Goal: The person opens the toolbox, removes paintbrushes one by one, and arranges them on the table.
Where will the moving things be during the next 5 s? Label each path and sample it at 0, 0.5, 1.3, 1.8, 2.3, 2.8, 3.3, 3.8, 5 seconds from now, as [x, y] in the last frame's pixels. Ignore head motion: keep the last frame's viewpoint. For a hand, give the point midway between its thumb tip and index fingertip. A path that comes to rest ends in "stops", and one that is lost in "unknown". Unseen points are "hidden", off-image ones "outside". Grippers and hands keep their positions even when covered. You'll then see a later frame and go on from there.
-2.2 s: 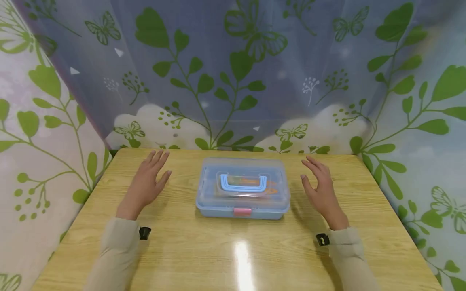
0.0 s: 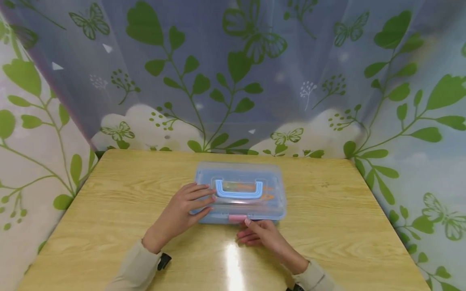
right hand: [242, 219] [241, 216] [240, 216] [240, 218] [240, 218] [238, 221] [241, 226] [243, 228] [245, 229]

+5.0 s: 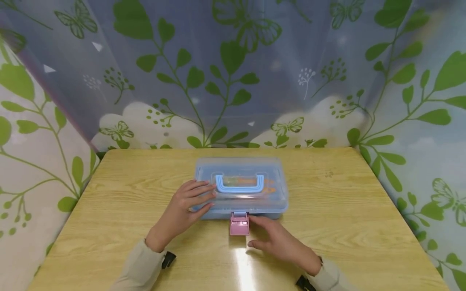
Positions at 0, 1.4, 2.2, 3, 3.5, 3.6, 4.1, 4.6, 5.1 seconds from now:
left hand: [216, 199] [216, 198] [214, 199] [213, 198] [209, 191] [208, 188] [207, 185] [204, 188] [204, 202]
right hand: [247, 224] [272, 195] [273, 196] [276, 196] [277, 193] [278, 191] [279, 188] [280, 185] [281, 178]

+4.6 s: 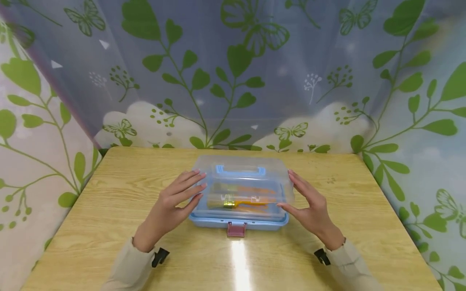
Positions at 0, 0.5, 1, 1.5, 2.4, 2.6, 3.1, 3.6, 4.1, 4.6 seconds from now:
left hand: [206, 190] [206, 204] [196, 220] [193, 228] [194, 228] stops
right hand: [283, 189] [284, 182] [285, 169] [285, 160] [285, 146] [286, 143] [286, 141] [287, 141] [283, 149] [282, 148]

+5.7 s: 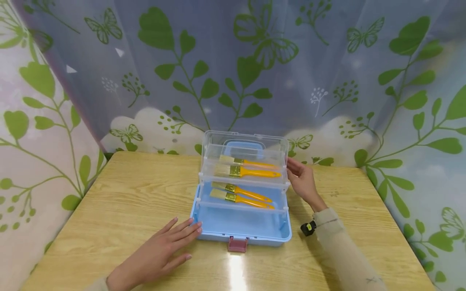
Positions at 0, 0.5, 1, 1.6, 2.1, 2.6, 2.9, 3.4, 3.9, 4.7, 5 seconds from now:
right hand: [282, 162] [280, 162] [279, 166] [278, 168] [278, 171] [279, 172] [281, 173] [285, 170] [282, 173] [262, 183] [256, 186]

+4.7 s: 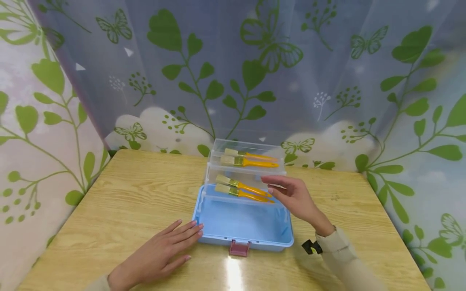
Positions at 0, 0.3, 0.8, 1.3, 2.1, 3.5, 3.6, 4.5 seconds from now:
orange-handled paintbrush: [244, 187] [244, 187] [244, 187] [244, 187] [244, 185] [248, 185] [248, 185] [254, 185]
right hand: [264, 184] [258, 187] [258, 184] [253, 185] [252, 186] [253, 187] [253, 187] [260, 190]

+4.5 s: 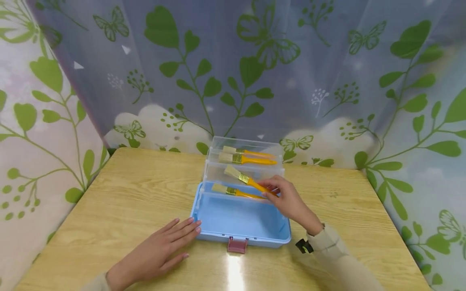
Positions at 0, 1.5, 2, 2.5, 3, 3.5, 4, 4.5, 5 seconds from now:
orange-handled paintbrush: [253, 183] [276, 183] [289, 185] [296, 187] [301, 189] [303, 194] [301, 205] stops
right hand: [258, 187] [280, 190] [293, 192] [298, 194] [303, 197] [303, 203] [302, 209] [298, 210] [298, 211]

